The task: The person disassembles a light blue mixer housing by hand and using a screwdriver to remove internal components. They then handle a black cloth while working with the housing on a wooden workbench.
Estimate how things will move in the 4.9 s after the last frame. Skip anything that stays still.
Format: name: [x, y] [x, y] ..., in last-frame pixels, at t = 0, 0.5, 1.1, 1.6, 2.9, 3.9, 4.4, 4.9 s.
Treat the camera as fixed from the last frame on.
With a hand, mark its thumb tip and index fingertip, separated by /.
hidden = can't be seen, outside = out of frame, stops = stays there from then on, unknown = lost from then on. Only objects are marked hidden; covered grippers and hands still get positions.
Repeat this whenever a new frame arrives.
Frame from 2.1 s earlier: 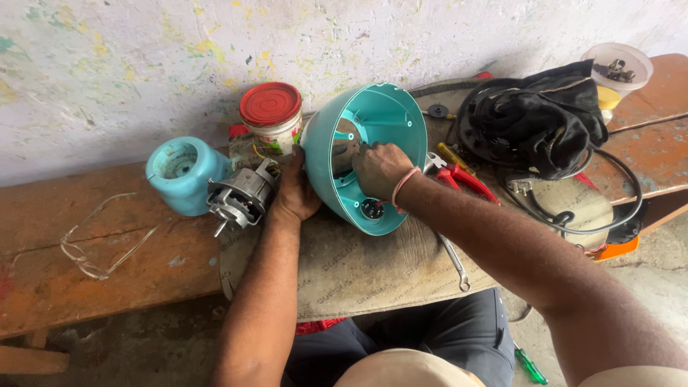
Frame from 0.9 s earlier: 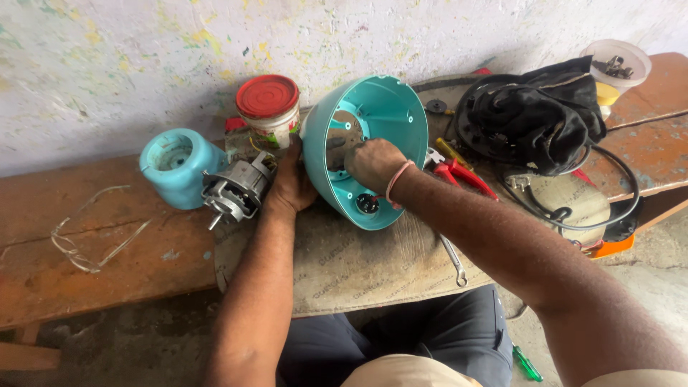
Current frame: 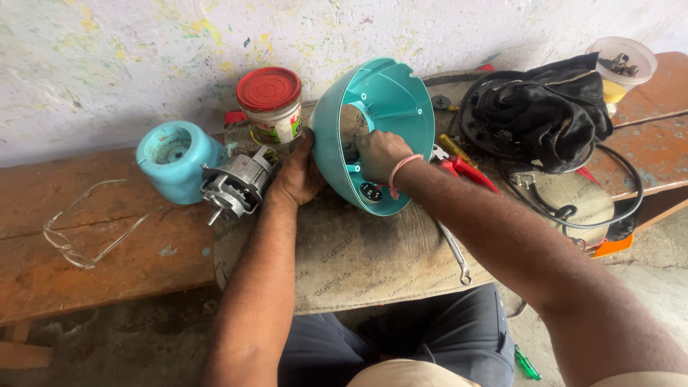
light blue mixer housing: [371, 135] [371, 137] [367, 133] [363, 131] [365, 150] [362, 153] [360, 151] [357, 157]
small black cloth: [351, 152] [352, 152] [363, 141] [373, 131] hidden hidden hidden hidden
left hand: [305, 132]/[342, 132] [305, 132]/[340, 130] [308, 138]/[339, 134] [308, 144]/[336, 131] [331, 117]/[351, 110] [339, 125]/[352, 115] [342, 128]/[354, 120] [326, 136]/[340, 132]
right hand: [375, 165]/[370, 156] [369, 161]/[367, 157] [370, 158]/[370, 155] [380, 149]/[377, 141] [415, 127]/[409, 129] [410, 127]/[404, 131] [407, 126]/[412, 124] [361, 129]/[366, 119]

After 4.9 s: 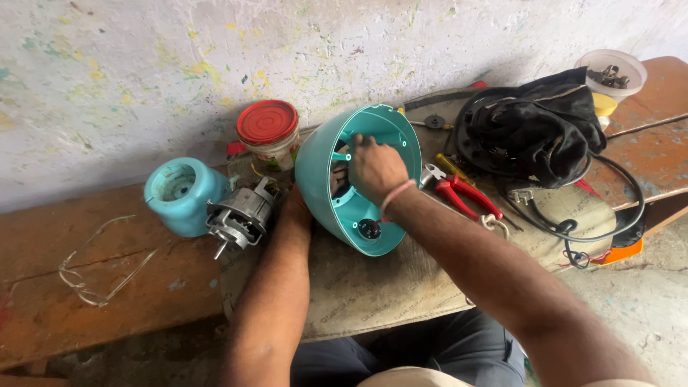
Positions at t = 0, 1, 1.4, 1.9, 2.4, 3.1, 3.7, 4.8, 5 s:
left hand: [325, 160]/[339, 154] [321, 155]/[340, 153] [324, 156]/[342, 156] [329, 155]/[345, 157] [326, 157]/[344, 157] [325, 154]/[344, 156] [325, 151]/[345, 153] [318, 151]/[341, 147] [285, 140]/[325, 140]
right hand: [358, 156]/[362, 145] [353, 172]/[359, 159] [351, 156]/[360, 143] [348, 157]/[359, 148] [341, 163]/[358, 143] [341, 163]/[347, 150] [346, 165]/[346, 153] [402, 163]/[408, 151] [415, 163]/[419, 149]

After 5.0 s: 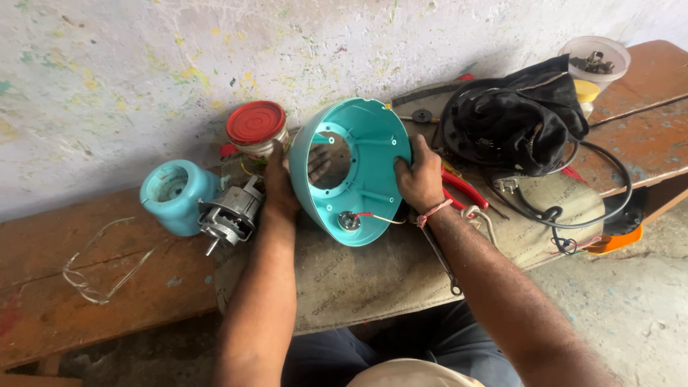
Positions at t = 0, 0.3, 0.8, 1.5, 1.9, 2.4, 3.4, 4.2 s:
left hand: [274, 140]/[314, 139] [280, 148]/[306, 145] [277, 150]/[300, 144] [278, 149]/[298, 153] [280, 152]/[300, 145] stops
right hand: [399, 157]/[403, 143] [401, 158]/[403, 142] [402, 159]/[404, 145] [402, 150]/[417, 130] [323, 142]/[321, 135] [308, 146]/[313, 138] [305, 153]/[305, 139] [306, 155]/[306, 137]

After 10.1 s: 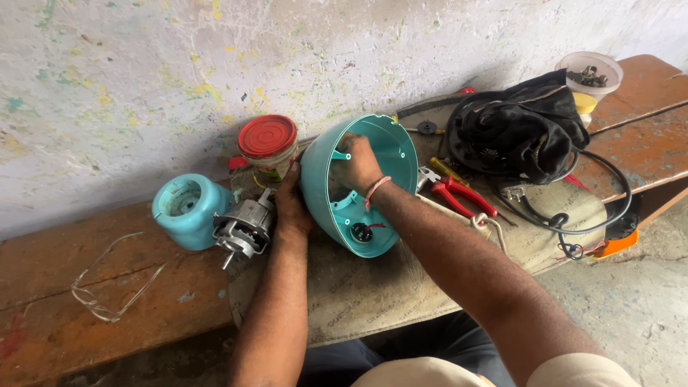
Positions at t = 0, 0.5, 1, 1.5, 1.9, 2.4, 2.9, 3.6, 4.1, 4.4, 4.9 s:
light blue mixer housing: [358, 185] [361, 185] [357, 185] [358, 184] [359, 182] [336, 170] [355, 173] [312, 185] [331, 208] [340, 206] [347, 209]
small black cloth: [342, 144] [345, 146] [341, 145] [342, 144] [434, 117] [461, 163] [442, 219] [501, 219] [509, 219] [451, 242] [419, 239]
knotted white power cord: [480, 221] [480, 221] [480, 221] [480, 221] [480, 221] [480, 221] [457, 238] [487, 223] [478, 213] [478, 284] [428, 287]
silver wrench: hidden hidden hidden hidden [451, 260] [451, 260] [451, 260] [451, 260] [451, 260] [451, 260] [433, 244]
left hand: [294, 165]/[312, 151] [294, 163]/[315, 152] [293, 164]/[311, 152] [293, 162]/[313, 151] [293, 164]/[315, 158] [283, 160]/[305, 143] [346, 143]/[348, 140] [223, 157]/[276, 131] [293, 208]/[305, 174] [393, 257]/[369, 223] [404, 174]/[388, 173]
right hand: [330, 163]/[325, 151] [320, 157]/[322, 154] [332, 157]/[328, 148] [329, 161]/[325, 148] [431, 116]/[428, 111] [452, 166]/[453, 156] [430, 248]/[429, 219] [485, 241]/[477, 215] [501, 229]/[489, 207] [439, 255]/[428, 229] [413, 253]/[409, 229]

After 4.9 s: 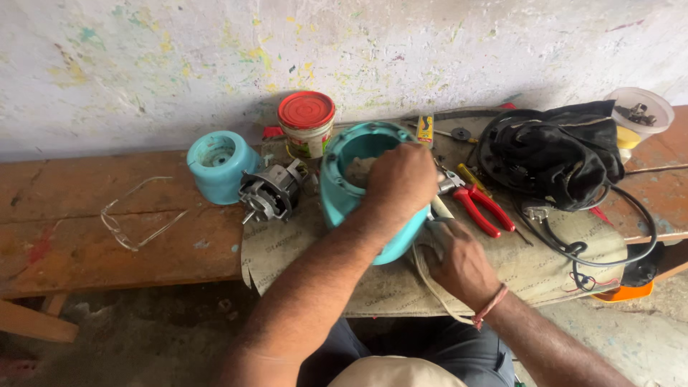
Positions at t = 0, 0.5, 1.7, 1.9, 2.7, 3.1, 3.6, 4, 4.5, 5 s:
light blue mixer housing: [371, 193] [379, 192] [359, 184] [379, 178] [386, 187] stops
small black cloth: [434, 238] [461, 232] [484, 220] [489, 222] [441, 212] stops
silver wrench: [457, 233] [444, 227] [465, 215] [471, 213] [508, 236] stops
small hammer with pale wooden handle: [441, 207] [451, 208] [465, 206] [474, 205] [490, 215] stops
left hand: [435, 170]/[418, 167] [435, 174]/[416, 168] [414, 160]/[407, 158] [435, 158]/[427, 150] [390, 132]/[396, 115] [397, 131]/[394, 121] [397, 128]/[392, 121] [397, 123]/[394, 120] [390, 130]/[403, 122] [384, 132]/[397, 123]
right hand: [426, 249]/[427, 226] [457, 236]/[460, 227] [480, 240]/[478, 217] [491, 230]/[486, 216] [433, 218]/[441, 194] stops

